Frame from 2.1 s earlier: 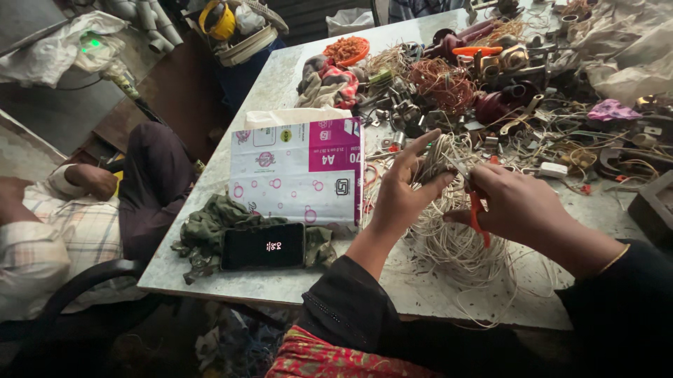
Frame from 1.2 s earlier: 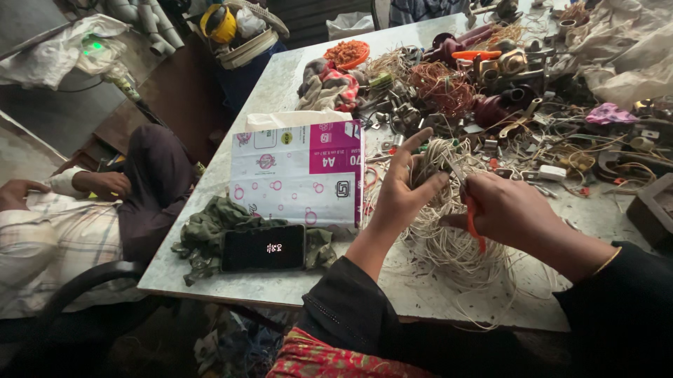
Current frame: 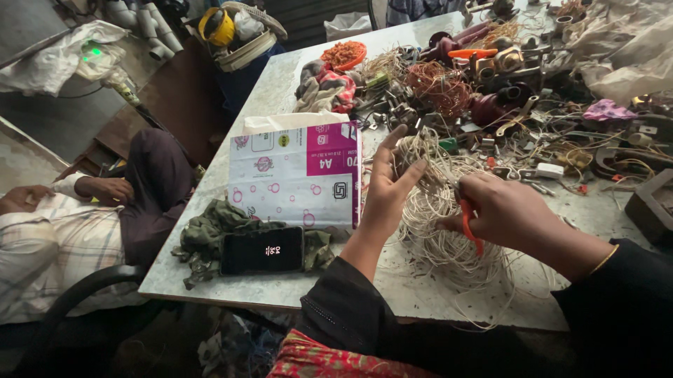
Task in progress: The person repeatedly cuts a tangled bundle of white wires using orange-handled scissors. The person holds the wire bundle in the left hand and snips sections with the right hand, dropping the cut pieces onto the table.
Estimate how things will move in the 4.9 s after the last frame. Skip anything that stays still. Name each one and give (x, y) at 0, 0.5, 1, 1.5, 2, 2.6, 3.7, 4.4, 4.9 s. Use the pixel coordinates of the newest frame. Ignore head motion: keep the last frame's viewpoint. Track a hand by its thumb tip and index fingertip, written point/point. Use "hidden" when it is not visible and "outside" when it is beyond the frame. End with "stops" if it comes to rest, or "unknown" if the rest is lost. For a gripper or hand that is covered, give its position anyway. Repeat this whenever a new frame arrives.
small tangled bundle of white wires: (421, 155) (413, 152) (412, 157) (416, 158) (425, 161) (409, 164) (416, 161) (422, 165) (434, 170)
left hand: (420, 164)/(406, 129) (421, 164)/(400, 127) (424, 167)/(396, 130) (416, 164)/(395, 132) (415, 163)/(410, 134) (393, 152)/(387, 134) (413, 162)/(395, 134) (419, 166)/(408, 136) (433, 175)/(432, 146)
right hand: (442, 227)/(469, 201) (443, 228)/(469, 206) (442, 230)/(470, 211) (438, 232)/(466, 208) (450, 223)/(472, 210) (451, 218)/(474, 201) (448, 219)/(467, 201) (445, 226)/(465, 204) (447, 213)/(462, 200)

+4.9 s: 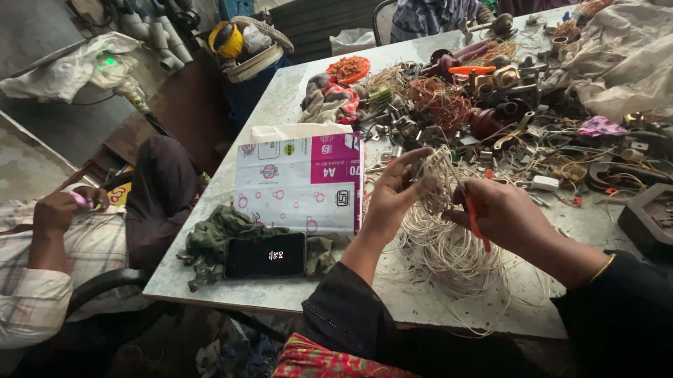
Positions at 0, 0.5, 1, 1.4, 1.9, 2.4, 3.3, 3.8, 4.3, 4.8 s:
orange-handled scissors: (468, 202) (467, 207) (477, 198) (462, 214) (464, 208) (466, 207) (467, 205) (468, 204) (465, 208) (464, 203)
small tangled bundle of white wires: (435, 175) (434, 177) (419, 169) (423, 162) (427, 176) (427, 178) (434, 179) (432, 182) (436, 188) (436, 182)
left hand: (434, 181)/(434, 153) (424, 172)/(423, 160) (419, 169)/(407, 145) (430, 176)/(413, 143) (436, 181)/(431, 153) (432, 178)/(430, 161) (439, 180)/(433, 161) (430, 173)/(431, 164) (439, 182)/(441, 173) (439, 185)/(442, 172)
right hand: (447, 218)/(463, 206) (440, 234)/(467, 213) (447, 217)/(464, 192) (438, 238)/(456, 223) (444, 234)/(463, 220) (445, 228)/(456, 219) (445, 225)/(457, 214) (446, 227)/(460, 206) (439, 235)/(480, 214) (445, 226)/(466, 214)

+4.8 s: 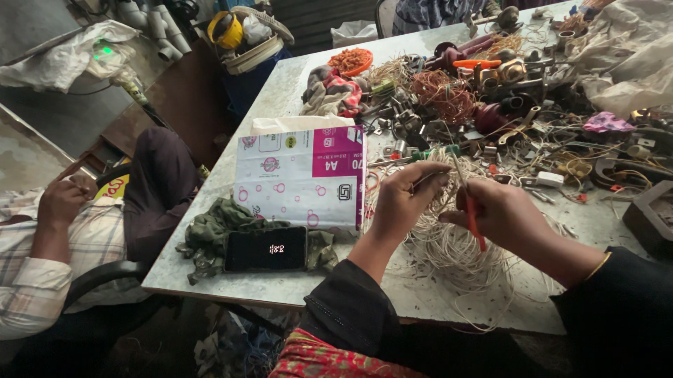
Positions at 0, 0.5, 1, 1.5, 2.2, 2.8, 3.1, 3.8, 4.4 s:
orange-handled scissors: (468, 200) (464, 211) (468, 209) (477, 200) (491, 183) (494, 179) (467, 217) (484, 192) (467, 208)
small tangled bundle of white wires: (440, 178) (431, 153) (418, 151) (437, 173) (443, 181) (445, 177) (441, 175) (432, 171) (437, 167)
left hand: (443, 181)/(446, 168) (431, 170)/(416, 131) (418, 170)/(399, 125) (428, 174)/(424, 162) (447, 192)/(441, 167) (419, 166)/(422, 156) (424, 164)/(426, 153) (413, 158)/(409, 167) (415, 164)/(412, 158)
right hand: (448, 223)/(469, 211) (439, 237)/(476, 216) (446, 232)/(470, 215) (447, 215)/(454, 179) (465, 192)/(467, 168) (470, 188)/(479, 171) (445, 237)/(443, 202) (451, 210)/(464, 183) (450, 230)/(466, 206)

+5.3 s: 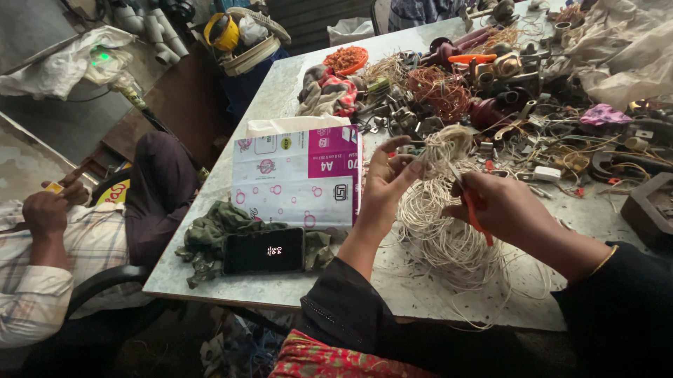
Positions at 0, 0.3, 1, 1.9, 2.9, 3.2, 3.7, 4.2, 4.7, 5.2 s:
small tangled bundle of white wires: (447, 150) (446, 147) (441, 153) (423, 155) (411, 145) (418, 148) (426, 155) (417, 156) (423, 176) (430, 187)
left hand: (414, 164)/(409, 145) (397, 158)/(387, 135) (429, 181)/(433, 166) (431, 182)/(423, 162) (411, 163)/(408, 151) (427, 171)/(417, 155) (421, 167)/(420, 154) (396, 154)/(396, 146) (416, 162)/(419, 155) (435, 182)/(435, 172)
right hand: (445, 214)/(462, 197) (448, 216)/(456, 197) (448, 217)/(452, 199) (443, 228)/(470, 211) (437, 233)/(464, 210) (435, 237)/(457, 212) (438, 226)/(455, 207) (445, 230)/(466, 208) (447, 223)/(467, 189) (458, 221)/(463, 204)

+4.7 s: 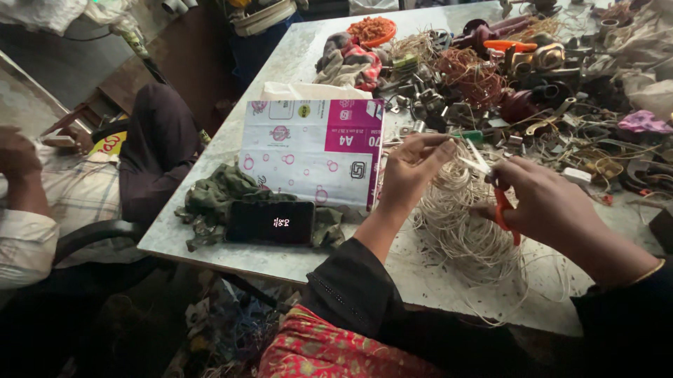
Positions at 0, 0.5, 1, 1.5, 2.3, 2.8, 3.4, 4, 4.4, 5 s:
orange-handled scissors: (496, 191) (490, 202) (488, 202) (487, 196) (485, 205) (485, 201) (487, 199) (518, 176) (508, 176) (550, 157)
small tangled bundle of white wires: (452, 163) (458, 175) (452, 171) (458, 173) (465, 172) (456, 176) (466, 178) (467, 188) (463, 151) (499, 139)
left hand: (448, 147)/(450, 139) (465, 170)/(466, 159) (438, 146)/(446, 143) (468, 163)/(466, 157) (469, 160)/(467, 155) (466, 162)/(462, 153) (476, 170)/(475, 160) (477, 207)/(469, 175) (466, 164)/(457, 145) (443, 139)/(420, 108)
right hand: (471, 214)/(496, 182) (481, 214)/(488, 197) (483, 200)/(488, 198) (461, 219)/(481, 202) (459, 226)/(485, 207) (460, 222)/(492, 203) (459, 219)/(483, 202) (491, 180)/(488, 159) (490, 184)/(479, 165) (517, 161)/(520, 146)

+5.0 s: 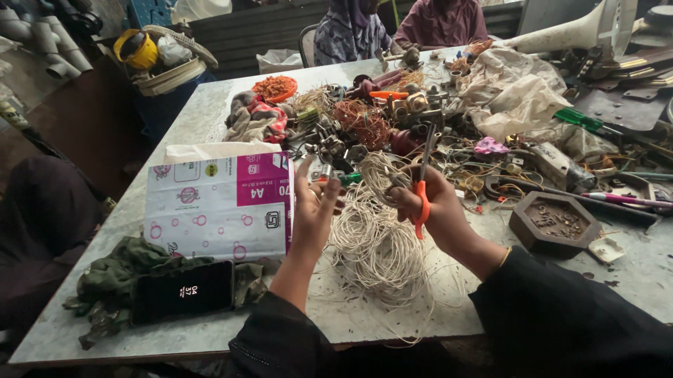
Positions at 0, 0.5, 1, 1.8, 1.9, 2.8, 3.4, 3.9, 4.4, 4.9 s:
orange-handled scissors: (422, 185) (433, 176) (428, 180) (418, 192) (416, 194) (411, 194) (414, 192) (398, 210) (402, 210) (397, 214)
small tangled bundle of white wires: (383, 174) (396, 167) (390, 169) (380, 181) (380, 182) (377, 199) (374, 190) (364, 191) stops
left hand: (337, 180)/(317, 154) (326, 198)/(290, 159) (325, 187)/(314, 154) (348, 192)/(345, 170) (350, 193)/(346, 171) (374, 218)/(370, 208) (367, 209)/(369, 199) stops
right hand: (398, 191)/(400, 178) (413, 180)/(415, 167) (403, 185)/(406, 175) (395, 201)/(398, 181) (393, 202)/(395, 182) (389, 205)/(394, 180) (389, 204)/(397, 178) (376, 226)/(378, 203) (382, 223)/(386, 204) (377, 225)/(382, 205)

